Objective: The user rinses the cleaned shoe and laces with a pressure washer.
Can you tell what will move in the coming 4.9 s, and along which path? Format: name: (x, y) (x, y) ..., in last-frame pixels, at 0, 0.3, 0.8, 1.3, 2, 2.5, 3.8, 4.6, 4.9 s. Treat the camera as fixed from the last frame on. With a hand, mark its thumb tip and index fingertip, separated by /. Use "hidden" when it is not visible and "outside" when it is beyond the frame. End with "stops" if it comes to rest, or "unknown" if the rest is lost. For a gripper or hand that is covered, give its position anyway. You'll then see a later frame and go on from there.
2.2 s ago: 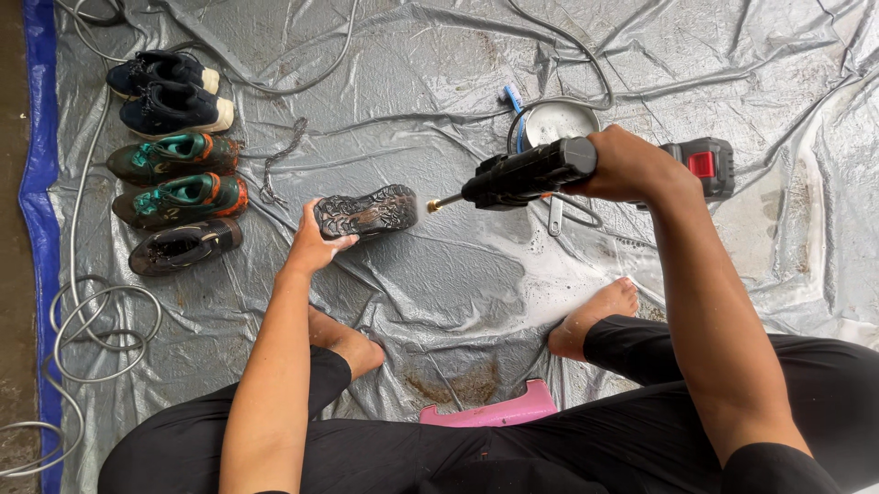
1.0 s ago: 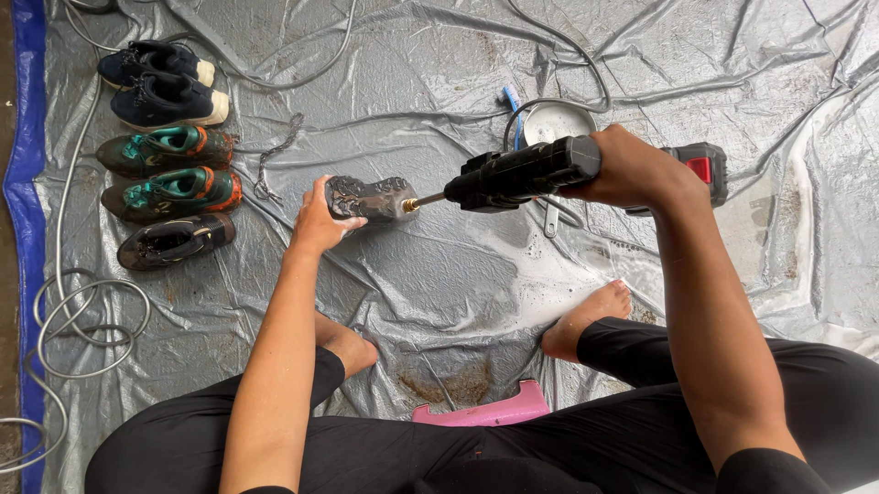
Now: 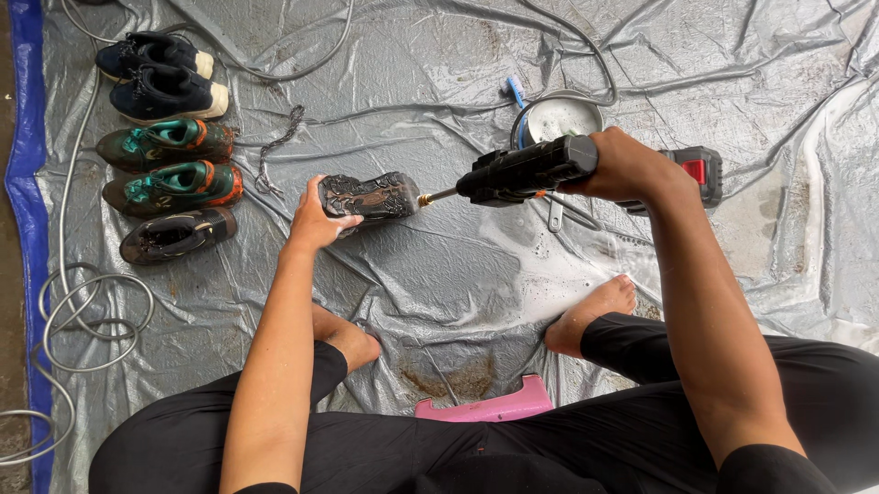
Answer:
black cordless pressure washer gun: (538, 169) (536, 170) (536, 172) (534, 172) (532, 174) (534, 171) (530, 171) (541, 151) (545, 155)
left hand: (363, 226)/(328, 181) (362, 227)/(326, 183) (362, 230)/(324, 186) (360, 231)/(321, 188) (362, 231)/(323, 187) (362, 233)/(325, 190) (368, 228)/(331, 184) (379, 213)/(337, 176) (383, 217)/(342, 173)
right hand: (555, 201)/(573, 182) (552, 204)/(572, 184) (551, 206)/(571, 185) (550, 204)/(569, 185) (548, 204)/(564, 186) (547, 198)/(567, 185) (550, 201)/(562, 185) (578, 188)/(594, 177) (582, 190)/(599, 183)

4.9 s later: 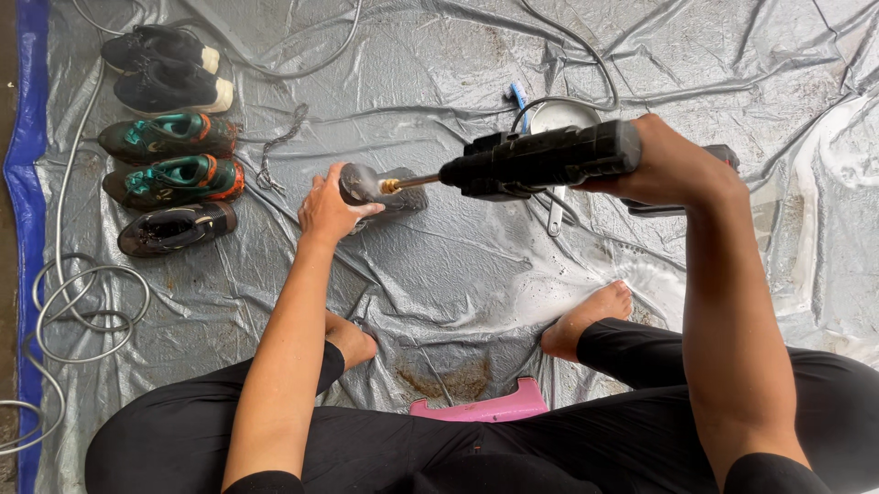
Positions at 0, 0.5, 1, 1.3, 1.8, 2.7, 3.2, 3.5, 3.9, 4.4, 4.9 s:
black hiking shoe with tan tongue lining: (380, 193) (376, 197) (378, 201) (378, 199) (379, 224) (382, 213) (381, 197) (363, 178) (360, 183) stops
black cordless pressure washer gun: (549, 159) (548, 163) (546, 170) (549, 167) (554, 163) (550, 165) (546, 173) (540, 176) (530, 181) (524, 183) (523, 189)
left hand: (386, 216)/(346, 171) (376, 226)/(340, 182) (368, 239)/(340, 192) (372, 232)/(338, 194) (364, 213)/(342, 233) (349, 213)/(360, 230) (370, 210)/(351, 215) (365, 200)/(334, 207) (364, 203)/(326, 214) stops
right hand: (584, 194)/(602, 188) (581, 195)/(608, 190) (577, 199)/(600, 195) (577, 200)/(597, 190) (588, 197)/(608, 188) (580, 197)/(599, 194) (583, 203)/(608, 198) (576, 205)/(603, 201) (566, 208)/(601, 203) (561, 209)/(592, 206) (559, 216)/(583, 207)

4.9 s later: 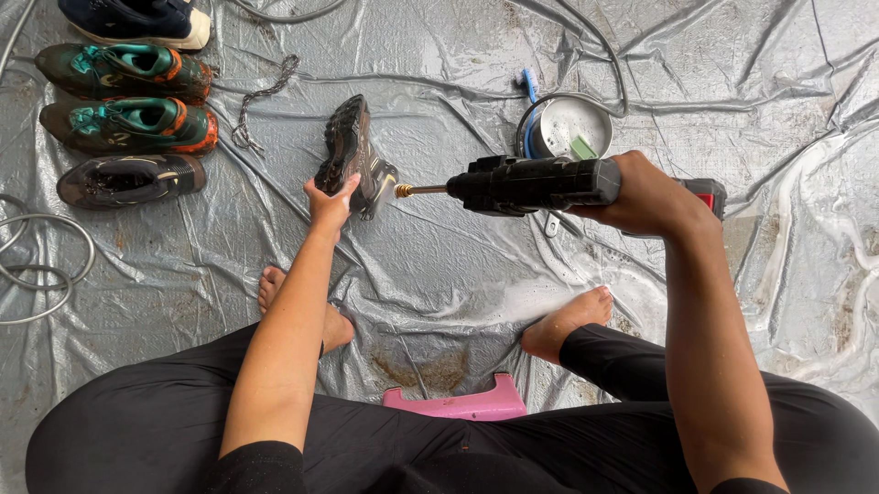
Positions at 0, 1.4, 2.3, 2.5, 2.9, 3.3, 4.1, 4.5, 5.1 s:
black hiking shoe with tan tongue lining: (354, 155) (378, 170) (376, 167) (375, 167) (372, 169) (375, 162) (378, 194) stops
left hand: (361, 175)/(317, 182) (374, 183)/(341, 191) (380, 182)/(342, 189) (378, 181)/(339, 191) (351, 175)/(331, 202) (352, 162)/(347, 180) (378, 244)/(394, 273) (364, 199)/(360, 198) (394, 218)/(388, 201)
right hand: (577, 219)/(601, 213) (573, 214)/(592, 208) (574, 212)/(597, 209) (577, 213)/(599, 207) (569, 221)/(589, 213) (579, 221)/(586, 212) (568, 230)/(587, 228) (570, 231)/(588, 231) (588, 228)/(605, 228)

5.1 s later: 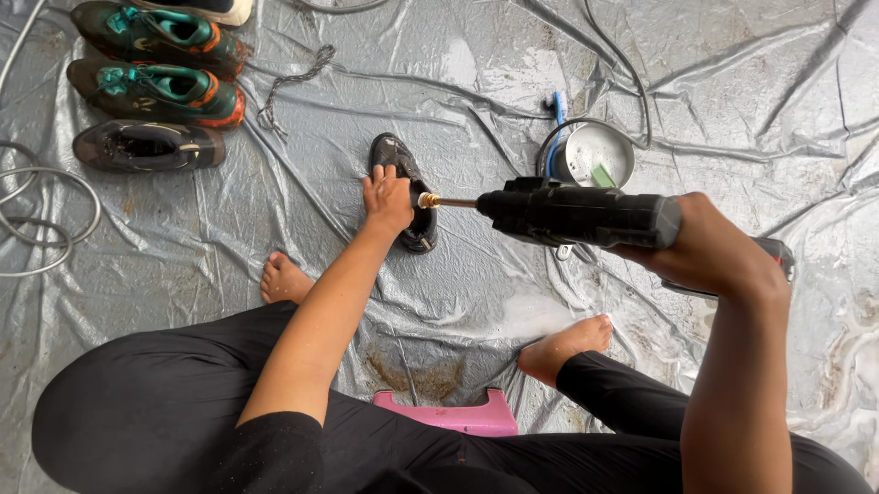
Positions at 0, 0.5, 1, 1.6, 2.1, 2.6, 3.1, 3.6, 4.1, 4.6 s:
black hiking shoe with tan tongue lining: (405, 193) (405, 191) (400, 194) (401, 191) (398, 193) (398, 190) (398, 189) (388, 148) (397, 152) (370, 153)
black cordless pressure washer gun: (585, 215) (598, 218) (569, 216) (550, 199) (539, 211) (507, 216) (495, 210) (515, 198) (523, 208) (522, 207)
left hand: (411, 218)/(408, 200) (405, 193)/(409, 193) (376, 163)/(372, 160) (380, 170)/(380, 175) (369, 151)/(373, 164) (394, 168)/(361, 190) (406, 162)/(376, 177) (405, 133)/(360, 119) (407, 161)/(382, 130) (375, 159)/(345, 149)
right hand: (616, 256)/(633, 259) (633, 262)/(656, 268) (601, 254)/(628, 261) (573, 243)/(605, 247) (560, 259)/(579, 251) (519, 262)/(550, 261) (509, 250)/(540, 254) (527, 242)/(563, 249) (531, 252)/(562, 252) (534, 256)/(557, 235)

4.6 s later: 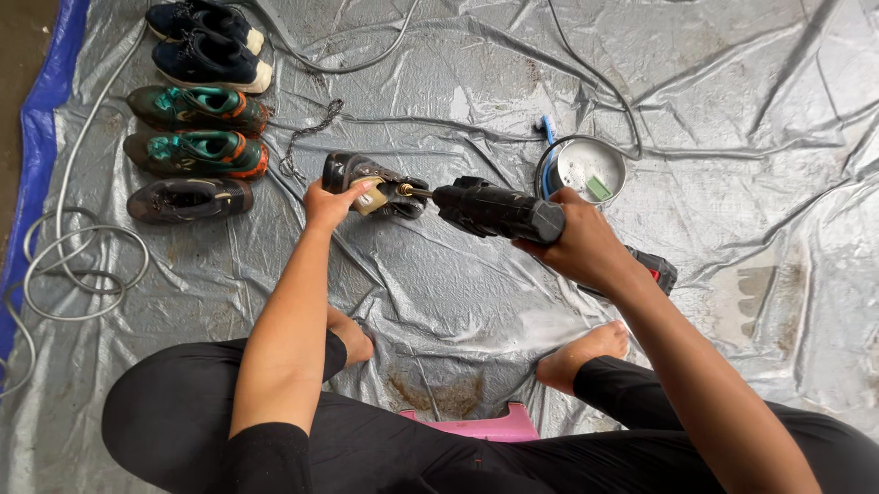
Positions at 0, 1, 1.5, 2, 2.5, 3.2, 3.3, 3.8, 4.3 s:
black hiking shoe with tan tongue lining: (374, 187) (366, 212) (367, 211) (371, 207) (369, 207) (366, 210) stops
black cordless pressure washer gun: (504, 213) (522, 258) (505, 247) (513, 246) (519, 253) (508, 261) (509, 265) (515, 269) (517, 269)
left hand: (378, 191)/(352, 186) (366, 216)/(343, 212) (370, 215)/(349, 210) (371, 209)/(352, 202) (371, 207)/(352, 201) (368, 211)/(342, 204) stops
right hand: (520, 254)/(540, 235) (554, 301)/(555, 278) (534, 285)/(537, 269) (536, 287)/(543, 272) (543, 294)/(553, 277) (521, 302)/(541, 287) (522, 306)/(540, 291) (532, 311)/(545, 295) (536, 310)/(549, 296)

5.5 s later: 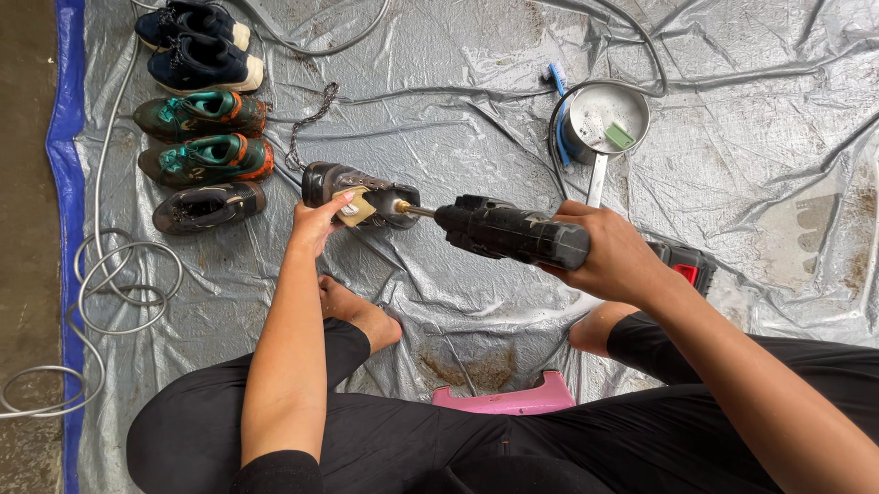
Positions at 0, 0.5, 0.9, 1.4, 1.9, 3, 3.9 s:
black hiking shoe with tan tongue lining: (360, 196) (358, 194) (352, 193) (348, 198) (348, 198) (351, 181) (344, 163)
black cordless pressure washer gun: (519, 232) (511, 227) (497, 221) (484, 218) (491, 221) (520, 202) (526, 202)
left hand: (362, 196)/(337, 190) (360, 194)/(337, 190) (351, 191)/(329, 190) (346, 197)/(328, 194) (345, 195)/(329, 192) (306, 167)/(335, 176) (294, 152)/(327, 158)
right hand: (544, 275)/(555, 258) (538, 270)/(549, 253) (523, 266)/(532, 250) (507, 258)/(518, 243) (517, 261)/(526, 243) (535, 248)/(543, 229) (535, 245)/(547, 227)

